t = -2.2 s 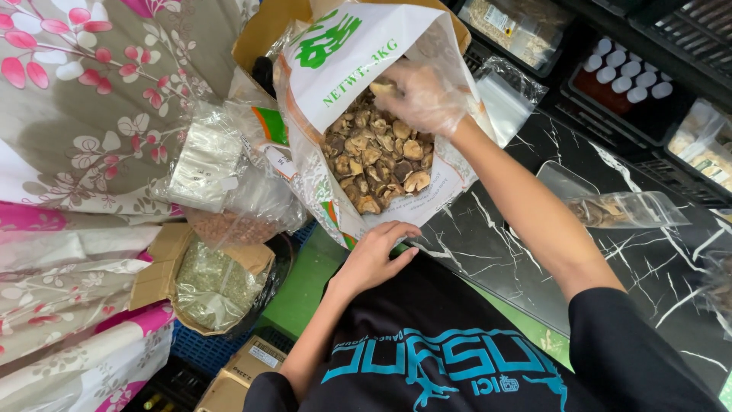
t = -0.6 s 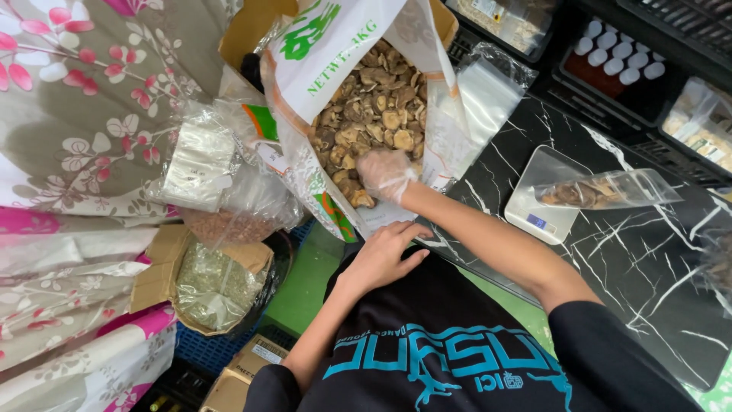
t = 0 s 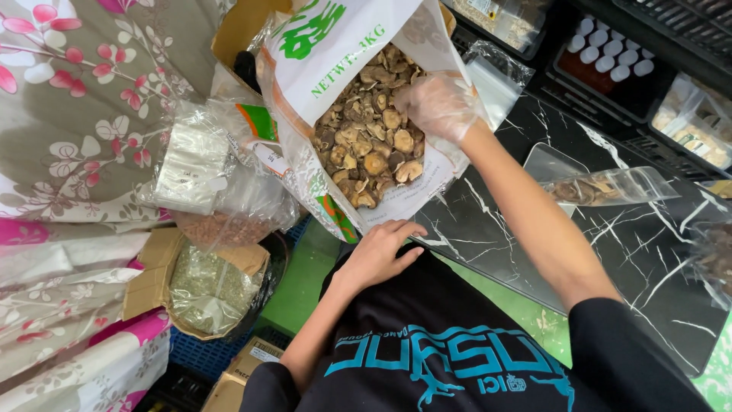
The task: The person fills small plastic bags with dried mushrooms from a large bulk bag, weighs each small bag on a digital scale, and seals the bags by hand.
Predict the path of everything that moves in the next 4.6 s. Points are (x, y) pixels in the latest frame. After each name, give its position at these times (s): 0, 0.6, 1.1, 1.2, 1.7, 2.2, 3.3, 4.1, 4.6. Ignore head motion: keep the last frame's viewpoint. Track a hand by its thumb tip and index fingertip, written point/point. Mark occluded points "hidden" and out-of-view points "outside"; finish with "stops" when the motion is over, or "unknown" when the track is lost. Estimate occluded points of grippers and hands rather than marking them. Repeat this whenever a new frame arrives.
dried mushroom piece: hidden hidden hidden hidden hidden hidden hidden (427, 98) (693, 188)
left hand: (421, 250)/(426, 235) (417, 250)/(423, 233) (420, 250)/(424, 233) (423, 251)/(427, 235) (424, 253)/(427, 237) (421, 257)/(425, 239) (421, 260)/(425, 243) (410, 258)/(416, 240) (464, 258)/(472, 243)
right hand: (407, 105)/(394, 113) (377, 141)/(371, 144) (368, 136)/(354, 119) (382, 159)/(382, 165) (399, 164)/(387, 166) (398, 147)/(389, 145) (406, 102)/(405, 93) (420, 103)/(429, 107) (698, 193)/(704, 186)

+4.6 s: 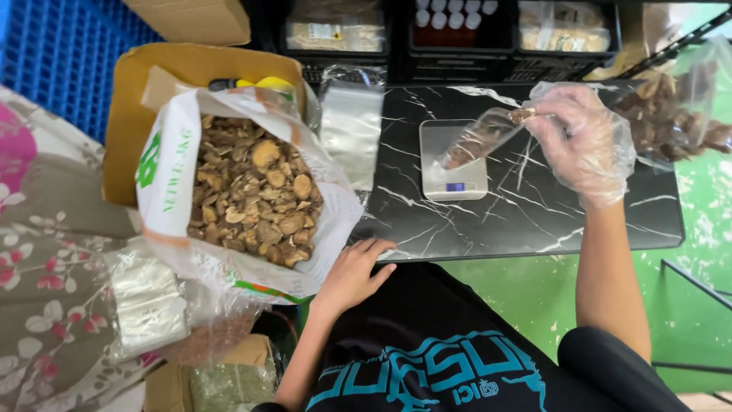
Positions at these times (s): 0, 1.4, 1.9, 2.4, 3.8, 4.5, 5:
clear zip bag of mushrooms: (480, 140) (480, 140) (480, 140) (480, 140) (539, 180) (470, 144) (470, 144)
left hand: (392, 266)/(395, 247) (460, 260)/(461, 243) (469, 253)/(470, 234) (447, 190)/(438, 159) (533, 202)/(521, 166) (442, 179)/(414, 143) (379, 212)/(388, 236)
right hand: (525, 117)/(528, 108) (629, 131)/(620, 168) (573, 132)/(569, 126) (513, 151)/(519, 113) (531, 200)/(544, 162) (527, 180)/(546, 137) (595, 185)/(578, 206)

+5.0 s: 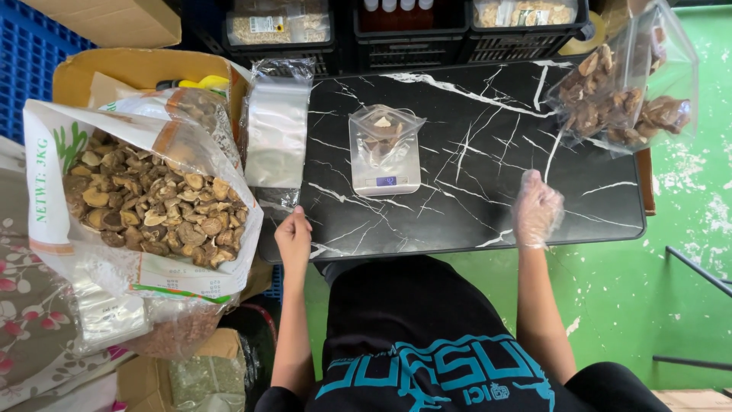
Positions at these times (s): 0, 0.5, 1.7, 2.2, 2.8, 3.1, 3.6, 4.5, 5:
clear zip bag of mushrooms: (383, 135) (383, 135) (383, 135) (387, 145) (404, 150) (428, 148) (429, 149) (621, 157) (613, 159)
clear zip bag: hidden hidden hidden hidden hidden hidden hidden (277, 125) (347, 145)
left hand: (299, 208)/(311, 233) (311, 207)/(325, 227) (328, 183)/(325, 174) (373, 115)/(374, 103) (418, 114)/(410, 105) (442, 110)/(442, 115) (425, 103)/(425, 101) (278, 152)/(278, 148) (336, 145)/(337, 147)
right hand: (532, 173)/(519, 196) (492, 169)/(482, 192) (445, 172)/(449, 150) (406, 123)/(405, 115) (443, 146)/(446, 124) (426, 126)/(436, 146) (478, 177)/(476, 184) (641, 178)/(668, 167) (501, 185)/(534, 122)

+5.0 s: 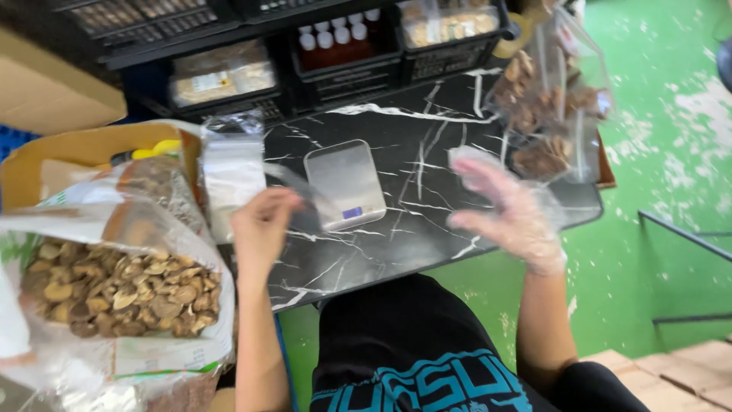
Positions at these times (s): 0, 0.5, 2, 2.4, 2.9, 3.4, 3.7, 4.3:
clear zip bag: (300, 192) (338, 176) (331, 207) (363, 210) (326, 178) (346, 186) (335, 204) (337, 202)
left hand: (289, 195)/(290, 196) (286, 213)/(259, 190) (384, 236)/(383, 239) (383, 228)/(367, 236) (384, 223)/(386, 224) (301, 180)/(289, 166) (297, 186)/(295, 173) (299, 193)/(288, 182)
right hand: (445, 210)/(461, 147) (386, 169)/(383, 152) (384, 225)/(385, 234) (395, 231)/(383, 225) (388, 222)/(376, 195) (386, 225)/(388, 184) (373, 252)/(362, 211) (370, 241)/(369, 203)

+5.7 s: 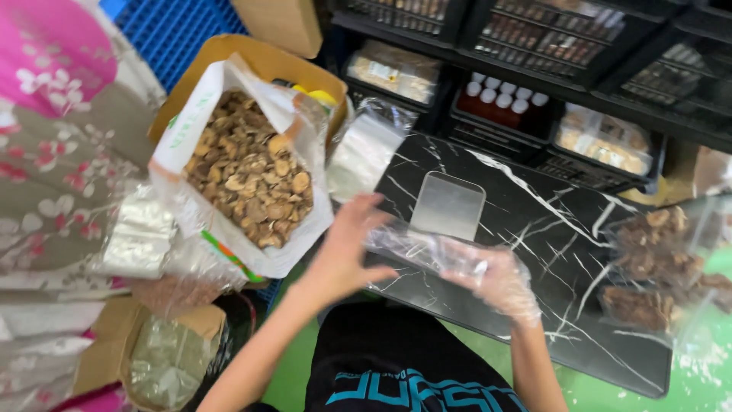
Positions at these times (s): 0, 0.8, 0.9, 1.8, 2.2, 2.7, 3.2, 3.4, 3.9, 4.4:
clear zip bag: (414, 248) (247, 212) (224, 199) (179, 178) (180, 168) (191, 183) (236, 168) (234, 166) (239, 163) (223, 177)
handful of dried mushrooms: hidden hidden hidden hidden hidden (264, 145) (221, 130) (205, 141) hidden hidden
left hand: (395, 272)/(390, 218) (250, 196)/(234, 180) (220, 174)/(199, 159) (197, 173)/(168, 142) (201, 168)/(167, 136) (216, 180)/(181, 151) (264, 178)/(217, 141) (262, 172)/(215, 138) (260, 173)/(221, 126) (242, 170)/(230, 133)
right hand: (439, 281)/(441, 248) (242, 125)/(248, 117) (233, 125)/(240, 118) (268, 167)/(284, 156) (270, 199)/(260, 161) (248, 142)/(252, 130) (214, 136)/(211, 129) (201, 142)/(189, 133) (208, 136)/(225, 146) (263, 136)/(277, 132)

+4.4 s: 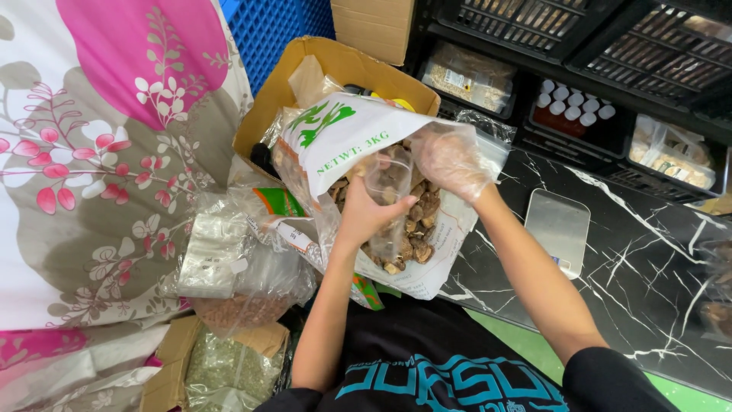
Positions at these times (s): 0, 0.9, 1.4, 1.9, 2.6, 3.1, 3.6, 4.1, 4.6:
clear zip bag: (388, 206) (392, 212) (410, 194) (396, 207) (413, 210) (365, 188) (384, 240) (365, 241) (370, 249)
handful of dried mushrooms: hidden (426, 138) (431, 172) hidden hidden hidden hidden hidden hidden
left hand: (418, 201)/(389, 158) (424, 202)/(380, 155) (436, 209)/(405, 146) (440, 211)/(456, 170) (463, 221)/(481, 184) (394, 197)/(347, 135) (337, 192)/(386, 148) (321, 192)/(368, 152) (341, 203)/(382, 169)
right hand: (399, 156)/(407, 152) (432, 140)/(436, 136) (457, 181)/(443, 191) (439, 207)/(444, 195) (462, 229)/(460, 228) (425, 168)/(409, 168) (437, 226)/(411, 202) (436, 230)/(418, 202) (424, 226)/(423, 215)

